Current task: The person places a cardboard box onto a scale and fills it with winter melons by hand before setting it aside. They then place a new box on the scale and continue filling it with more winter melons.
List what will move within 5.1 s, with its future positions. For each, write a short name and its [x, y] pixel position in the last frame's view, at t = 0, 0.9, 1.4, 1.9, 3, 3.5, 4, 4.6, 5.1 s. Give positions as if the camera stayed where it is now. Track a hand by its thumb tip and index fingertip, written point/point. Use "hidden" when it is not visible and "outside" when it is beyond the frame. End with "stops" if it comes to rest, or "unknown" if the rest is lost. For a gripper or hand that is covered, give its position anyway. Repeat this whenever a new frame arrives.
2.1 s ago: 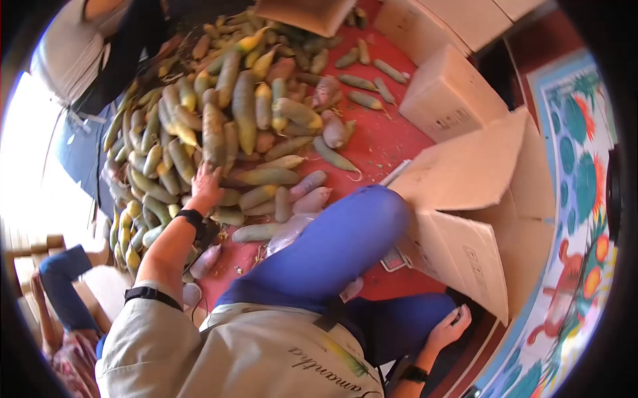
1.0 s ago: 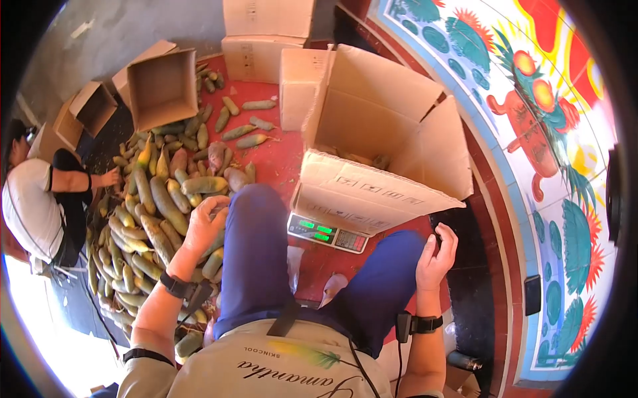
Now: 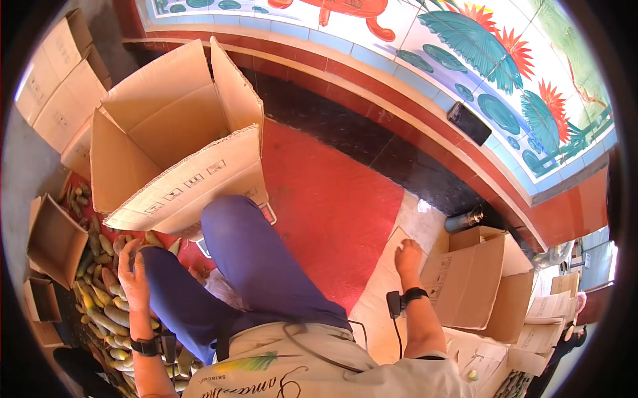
cardboard box with melons: [179, 144] [179, 144] [179, 144] [179, 144] [175, 136] [180, 136] [267, 126] [409, 243] [433, 266]
open cardboard box: [480, 289] [477, 296] [482, 311] [485, 331] [501, 314] stops
left hand: [137, 254]/[135, 241] [125, 258]/[124, 246] [129, 258]/[129, 247] [124, 258]/[124, 247] [102, 164]/[102, 178] [103, 169]/[106, 178] [126, 119]/[127, 138] [330, 218]/[322, 222] [211, 194]/[213, 197]
right hand: [399, 247]/[402, 243] [430, 296]/[434, 296] [437, 317]/[441, 319] [433, 296]/[436, 296] [225, 88]/[245, 91] [248, 89]/[252, 94] [383, 150]/[379, 156] [472, 288]/[472, 296] [467, 192]/[470, 196]

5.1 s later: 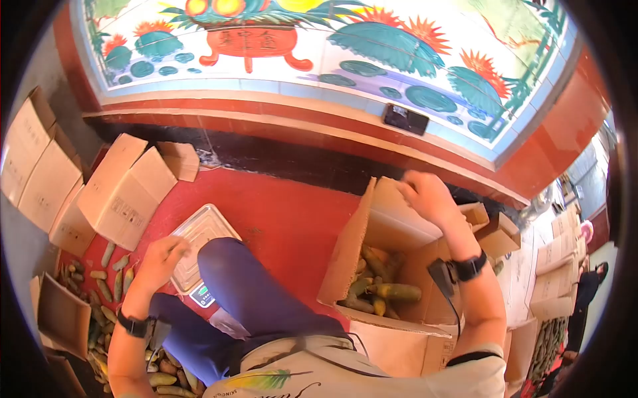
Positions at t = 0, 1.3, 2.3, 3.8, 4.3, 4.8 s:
cardboard box with melons: [394, 261] [411, 256] [331, 367] [331, 367] [331, 367] hidden
open cardboard box: [518, 353] [518, 353] [518, 353] [425, 200] [208, 155] [140, 195]
left hand: [183, 247]/[186, 249] [157, 308]/[142, 296] [162, 307]/[147, 291] [276, 298]/[197, 212] [99, 247]/[68, 216] [102, 274]/[115, 257]
right hand: [400, 186]/[407, 188] [325, 253]/[331, 254] [359, 155]/[369, 136] [509, 352]/[508, 339] [317, 201]/[310, 202] [240, 170]/[236, 175]

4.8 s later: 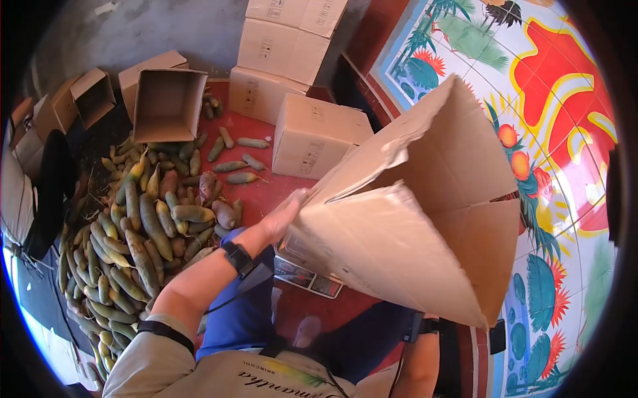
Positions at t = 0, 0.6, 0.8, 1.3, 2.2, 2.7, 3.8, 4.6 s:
open cardboard box: [409, 214] [363, 217] [367, 206] [363, 203] [369, 215] [369, 215] [366, 209] [367, 210]
left hand: [304, 189]/[320, 194] [298, 215]/[302, 211] [299, 219]/[303, 214] [300, 214]/[303, 212] [260, 204]/[276, 205] [254, 205]/[276, 206] [308, 238]/[299, 218] [302, 235]/[298, 216]
right hand: [441, 273]/[432, 270] [408, 258]/[399, 254] [406, 255]/[398, 252] [406, 245]/[397, 241] [428, 277]/[411, 267] [429, 276]/[412, 265] [422, 270]/[409, 259] [419, 272]/[412, 261]

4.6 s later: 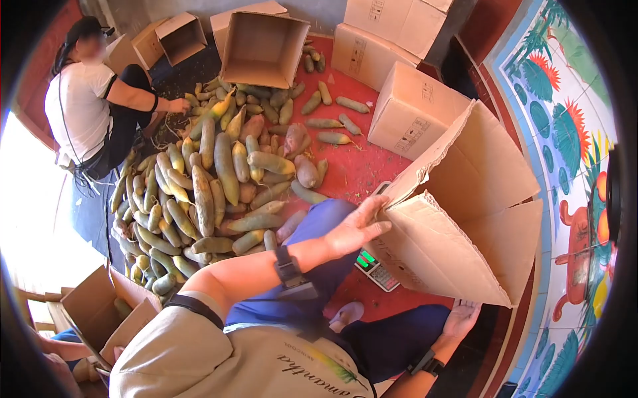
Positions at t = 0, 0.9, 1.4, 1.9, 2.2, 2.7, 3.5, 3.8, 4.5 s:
mottled green winter melon: [254, 223] [254, 223] [261, 226] [272, 220] [262, 187] [250, 195] [475, 192] [492, 222] hidden
left hand: [387, 223]/[389, 199] [241, 231]/[237, 219] [244, 238]/[238, 228] [269, 230]/[259, 225] [259, 194]/[246, 197] [240, 199]/[238, 191] [449, 211]/[431, 174] [485, 233]/[479, 202] [467, 234]/[458, 220]
right hand: [482, 304]/[480, 287] [478, 318]/[474, 314] [476, 315]/[470, 314] [473, 314]/[469, 312] [474, 316]/[469, 314] [473, 317]/[469, 315] [486, 326]/[490, 320] [486, 317]/[510, 307] [477, 281]/[498, 278]

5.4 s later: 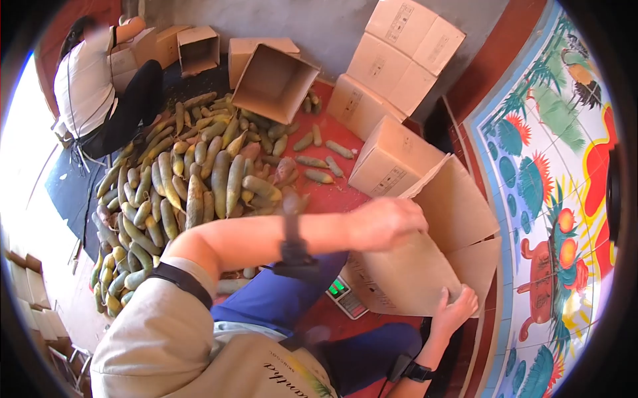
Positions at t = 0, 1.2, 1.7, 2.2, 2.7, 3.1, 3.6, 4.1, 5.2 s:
yellow-tipped green winter melon: hidden [228, 244] [345, 268] [409, 286] [464, 275] hidden hidden hidden hidden
pale green winter melon: [232, 287] [232, 287] [232, 287] [232, 287] [232, 287] [232, 287] [235, 285] [238, 289] [331, 271]
left hand: [405, 233]/[418, 229] [215, 254]/[209, 245] [301, 275]/[317, 250] [346, 274]/[362, 248] [252, 252]/[251, 249] [217, 289]/[214, 284] [224, 300]/[214, 289] [229, 301]/[224, 291] [290, 260]/[302, 266]
right hand: [446, 291]/[461, 287] [448, 294]/[464, 283] [401, 301]/[414, 280] [484, 310]/[467, 303] [483, 282]/[480, 274] [464, 275]/[458, 279] [469, 272]/[464, 275] [467, 275]/[463, 279] [409, 301]/[437, 266]

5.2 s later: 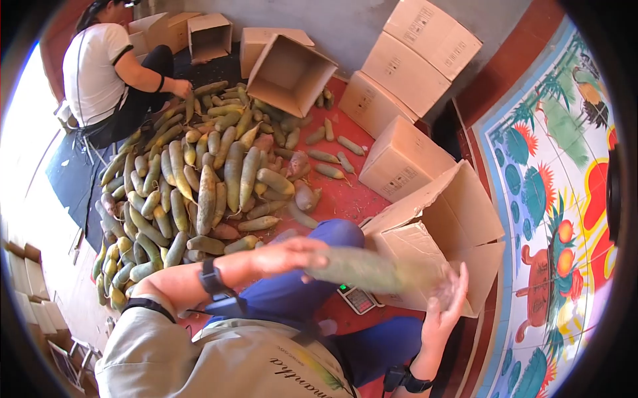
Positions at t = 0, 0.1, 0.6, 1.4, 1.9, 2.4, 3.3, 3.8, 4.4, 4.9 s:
pale green winter melon: [371, 271] [374, 298] [451, 266] hidden hidden hidden hidden hidden hidden hidden
green winter melon: [205, 245] [205, 245] [205, 245] [209, 245] [217, 240] [329, 235] [496, 276] hidden hidden hidden
olive green winter melon: hidden hidden hidden hidden hidden hidden hidden [213, 263] [203, 260] [229, 239]
left hand: [326, 260]/[334, 265] [339, 282]/[346, 286] [315, 241]/[328, 245] [205, 250]/[195, 243] [223, 237]/[211, 231] [294, 225]/[294, 221] [249, 224]/[247, 222] [216, 257]/[213, 254] [187, 261]/[177, 250] [232, 254]/[229, 235]
right hand: [432, 298]/[457, 267] [426, 310]/[440, 279] [486, 308]/[487, 295] [464, 276]/[459, 281] [473, 275]/[472, 275] [429, 297]/[445, 280] [517, 318]/[515, 310] [464, 283]/[462, 280] [466, 283]/[464, 282] [464, 283]/[468, 278]

